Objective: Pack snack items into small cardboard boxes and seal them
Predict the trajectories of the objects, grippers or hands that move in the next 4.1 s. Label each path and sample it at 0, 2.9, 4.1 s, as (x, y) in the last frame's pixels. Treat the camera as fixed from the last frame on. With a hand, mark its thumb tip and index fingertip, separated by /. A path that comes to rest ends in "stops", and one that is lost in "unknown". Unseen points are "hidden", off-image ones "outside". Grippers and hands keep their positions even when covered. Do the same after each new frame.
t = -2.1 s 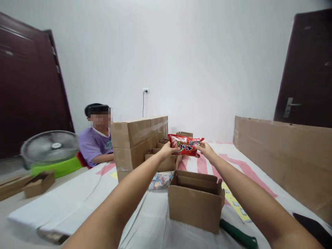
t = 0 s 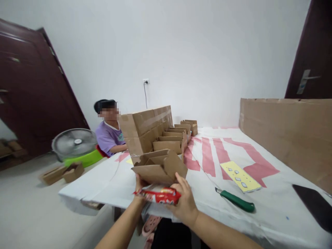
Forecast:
red snack packet: (158, 196) (177, 188) (177, 187)
small open cardboard box: (158, 168) (165, 170) (165, 167)
left hand: (139, 174)/(151, 167) (151, 176)/(150, 172) (181, 197)/(178, 199)
right hand: (166, 203)/(169, 189) (181, 194)/(186, 177) (188, 198)/(188, 195)

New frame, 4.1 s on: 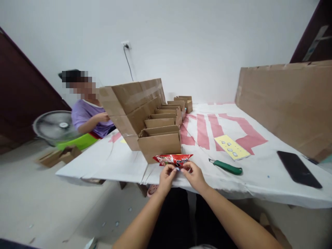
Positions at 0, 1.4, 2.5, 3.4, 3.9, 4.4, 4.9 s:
red snack packet: (173, 160) (173, 160) (173, 160) (173, 160) (170, 167) (162, 155) (164, 157)
left hand: (177, 169)/(175, 171) (176, 170)/(175, 172) (176, 170)/(175, 173) (175, 171)/(175, 173) (160, 174)/(161, 169) (152, 157)/(145, 152) (155, 158)/(146, 150)
right hand: (183, 169)/(184, 167) (239, 150)/(237, 148) (231, 151)/(228, 149) (231, 144)/(226, 138) (185, 184)/(182, 160) (171, 156)/(176, 150) (169, 163)/(175, 152)

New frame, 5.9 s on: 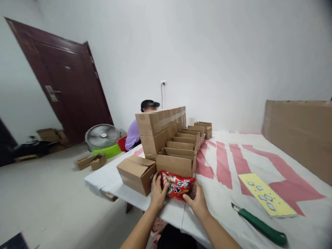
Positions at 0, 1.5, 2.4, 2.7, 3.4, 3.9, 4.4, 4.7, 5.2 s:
red snack packet: (177, 186) (179, 184) (181, 174) (182, 171) (182, 164) (179, 162) stops
small open cardboard box: (176, 163) (176, 163) (180, 154) (181, 151) (182, 147) stops
small cardboard box with white label: (136, 174) (136, 174) (136, 174) (136, 174) (136, 174) (136, 174) (141, 174) (147, 179) (184, 198)
left hand: (166, 182)/(161, 175) (177, 196)/(180, 180) (182, 184)/(184, 170) (184, 179)/(185, 166) (184, 170)/(185, 159) (180, 171)/(181, 159) (140, 154)/(136, 154) (147, 160)/(142, 159) (182, 178)/(175, 173)
right hand: (186, 194)/(192, 181) (188, 192)/(193, 181) (189, 193)/(191, 184) (188, 194)/(191, 185) (189, 194)/(190, 185) (190, 193)/(190, 186) (189, 194)/(188, 188) (187, 193)/(188, 188) (196, 186)/(194, 178)

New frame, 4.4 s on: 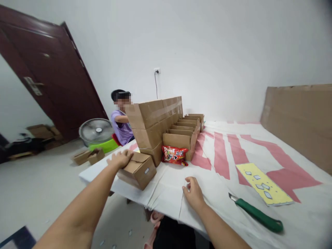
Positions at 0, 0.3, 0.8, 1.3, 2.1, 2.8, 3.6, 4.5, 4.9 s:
small cardboard box with white label: (136, 169) (142, 173) (180, 193) (187, 197) (191, 204) (193, 207) (190, 202) (190, 206) (190, 206)
green utility knife: (257, 214) (257, 214) (257, 214) (248, 208) (193, 170) (177, 176) (240, 195) (239, 239) (239, 239)
left hand: (133, 149)/(129, 148) (141, 154)/(136, 154) (177, 173)/(171, 167) (167, 178)/(174, 171) (170, 184)/(177, 173) (171, 183)/(178, 171) (170, 184)/(177, 172) (170, 182)/(178, 168) (170, 182)/(175, 164)
right hand: (185, 187)/(185, 181) (184, 186)/(185, 181) (192, 180)/(190, 172) (239, 198)/(235, 187) (193, 174)/(188, 168) (185, 175)/(184, 175) (248, 196)/(242, 187) (182, 181)/(176, 177) (178, 178)/(174, 176)

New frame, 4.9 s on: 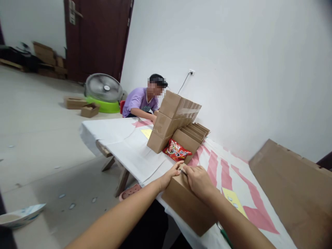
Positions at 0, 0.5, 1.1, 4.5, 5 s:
small cardboard box with white label: (189, 201) (189, 200) (190, 197) (196, 199) (193, 199)
left hand: (180, 173)/(184, 161) (180, 173)/(184, 161) (180, 172)/(184, 162) (179, 191)/(183, 194) (178, 200)/(188, 195)
right hand: (188, 174)/(183, 170) (183, 172)/(181, 174) (203, 173)/(201, 173) outside (198, 195)/(201, 204)

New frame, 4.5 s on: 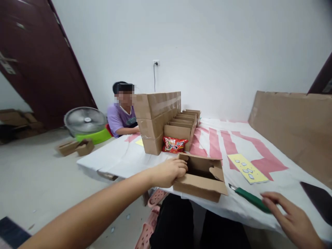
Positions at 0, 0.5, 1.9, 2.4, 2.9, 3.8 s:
small cardboard box with white label: (200, 177) (199, 178) (198, 175) (198, 175) (197, 175) (198, 168)
small green candy pack: hidden hidden hidden hidden (200, 159) (197, 120)
left hand: (178, 179)/(183, 180) (181, 187)/(189, 178) (206, 167)/(206, 164) (204, 172)/(204, 168) (192, 160)/(196, 152) (192, 123)/(191, 117)
right hand: (264, 202)/(261, 197) (198, 174)/(205, 179) (211, 175)/(213, 166) (212, 174)/(213, 168) (213, 174)/(211, 164) (200, 126)/(203, 119)

